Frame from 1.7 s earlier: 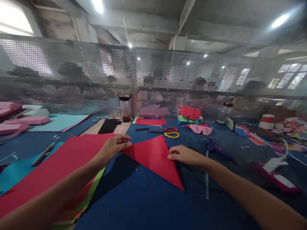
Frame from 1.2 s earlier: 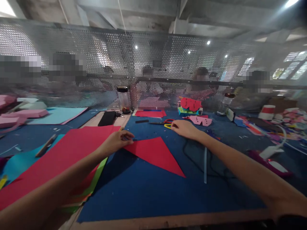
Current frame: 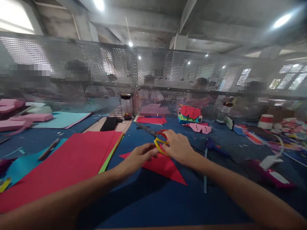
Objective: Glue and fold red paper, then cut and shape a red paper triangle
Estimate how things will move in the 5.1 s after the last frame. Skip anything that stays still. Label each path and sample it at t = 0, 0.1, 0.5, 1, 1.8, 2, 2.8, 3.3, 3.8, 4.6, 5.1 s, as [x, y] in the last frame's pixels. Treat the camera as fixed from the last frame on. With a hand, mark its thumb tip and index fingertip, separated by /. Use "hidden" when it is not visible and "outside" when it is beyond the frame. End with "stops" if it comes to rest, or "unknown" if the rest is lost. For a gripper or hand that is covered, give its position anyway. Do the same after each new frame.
folded red paper triangle: [162, 165] [162, 165] [162, 165] [162, 165] [162, 165] [162, 165] [160, 162] [157, 159] [152, 151] [150, 153] [149, 154]
scissors with red and yellow handles: [156, 136] [155, 139] [160, 141] [155, 137] [168, 146] [168, 148] [183, 137] [183, 145] [184, 145] [191, 152] [194, 159]
left hand: [159, 149]/[160, 149] [164, 149]/[163, 151] [162, 148]/[159, 156] [158, 145]/[156, 154] [167, 156]/[165, 168] [167, 157]/[164, 170] [153, 156]/[152, 148] [140, 158]/[140, 149] [134, 150]/[133, 149] unknown
right hand: [164, 142]/[162, 134] [164, 146]/[162, 137] [170, 147]/[166, 141] [171, 144]/[169, 142] [170, 143]/[163, 149] [170, 143]/[164, 149] [183, 133]/[178, 140] [182, 141]/[179, 149] [185, 141]/[181, 150] [192, 150]/[197, 159] [192, 157]/[199, 165]

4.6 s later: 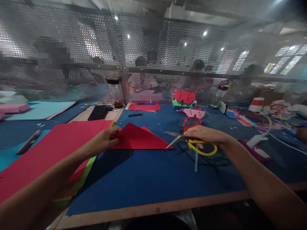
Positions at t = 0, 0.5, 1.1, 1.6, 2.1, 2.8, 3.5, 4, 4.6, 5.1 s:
folded red paper triangle: [142, 140] [140, 141] [141, 137] [141, 135] [141, 136] [140, 136] [141, 135] [149, 140] stops
scissors with red and yellow handles: [182, 136] [184, 144] [183, 145] [183, 145] [183, 144] [183, 144] [185, 146] [184, 146] [186, 145] [187, 145]
right hand: [184, 134]/[189, 143] [185, 141]/[191, 148] [184, 143]/[191, 149] [184, 143]/[191, 149] [184, 143]/[192, 148] [185, 143]/[193, 148] [186, 144]/[194, 150] [185, 144]/[194, 151] [187, 143]/[196, 151] [188, 143]/[196, 152]

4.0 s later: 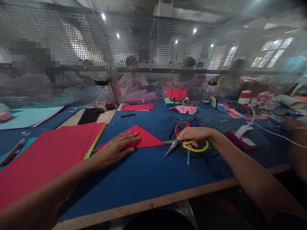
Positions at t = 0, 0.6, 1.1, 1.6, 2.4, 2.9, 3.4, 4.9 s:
left hand: [134, 149]/[140, 138] [137, 146]/[143, 137] [136, 146]/[142, 136] [137, 146]/[142, 136] [135, 144]/[143, 136] [141, 144]/[151, 139] stops

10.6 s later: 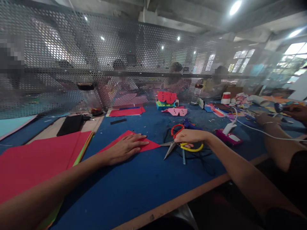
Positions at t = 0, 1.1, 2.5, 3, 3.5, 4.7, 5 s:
scissors with red and yellow handles: [174, 144] [174, 144] [171, 144] [171, 145] [168, 145] [166, 146] [166, 146]
right hand: [174, 142]/[184, 145] [175, 142]/[184, 146] [172, 142]/[182, 146] [171, 143]/[182, 147] [170, 143]/[180, 147] [166, 143]/[178, 149] [166, 143]/[178, 149]

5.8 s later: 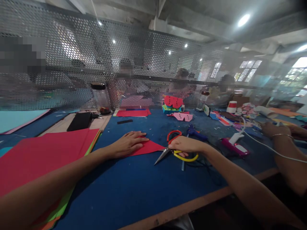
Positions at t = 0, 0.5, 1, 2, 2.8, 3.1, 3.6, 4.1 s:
folded red paper triangle: [146, 148] [145, 148] [145, 148] [144, 149] [143, 148] [143, 149] [136, 148] [136, 148]
scissors with red and yellow handles: [168, 149] [166, 150] [165, 151] [162, 152] [158, 153] stops
left hand: [143, 145]/[149, 140] [143, 145]/[149, 140] [143, 145]/[149, 140] [143, 146]/[149, 141] [143, 146]/[149, 140] [143, 145]/[149, 141] [140, 144]/[146, 136] [138, 144]/[143, 137]
right hand: [168, 147]/[180, 154] [167, 148]/[179, 154] [165, 148]/[176, 155] [162, 150]/[174, 158] [159, 150]/[171, 160] [157, 150]/[169, 160] stops

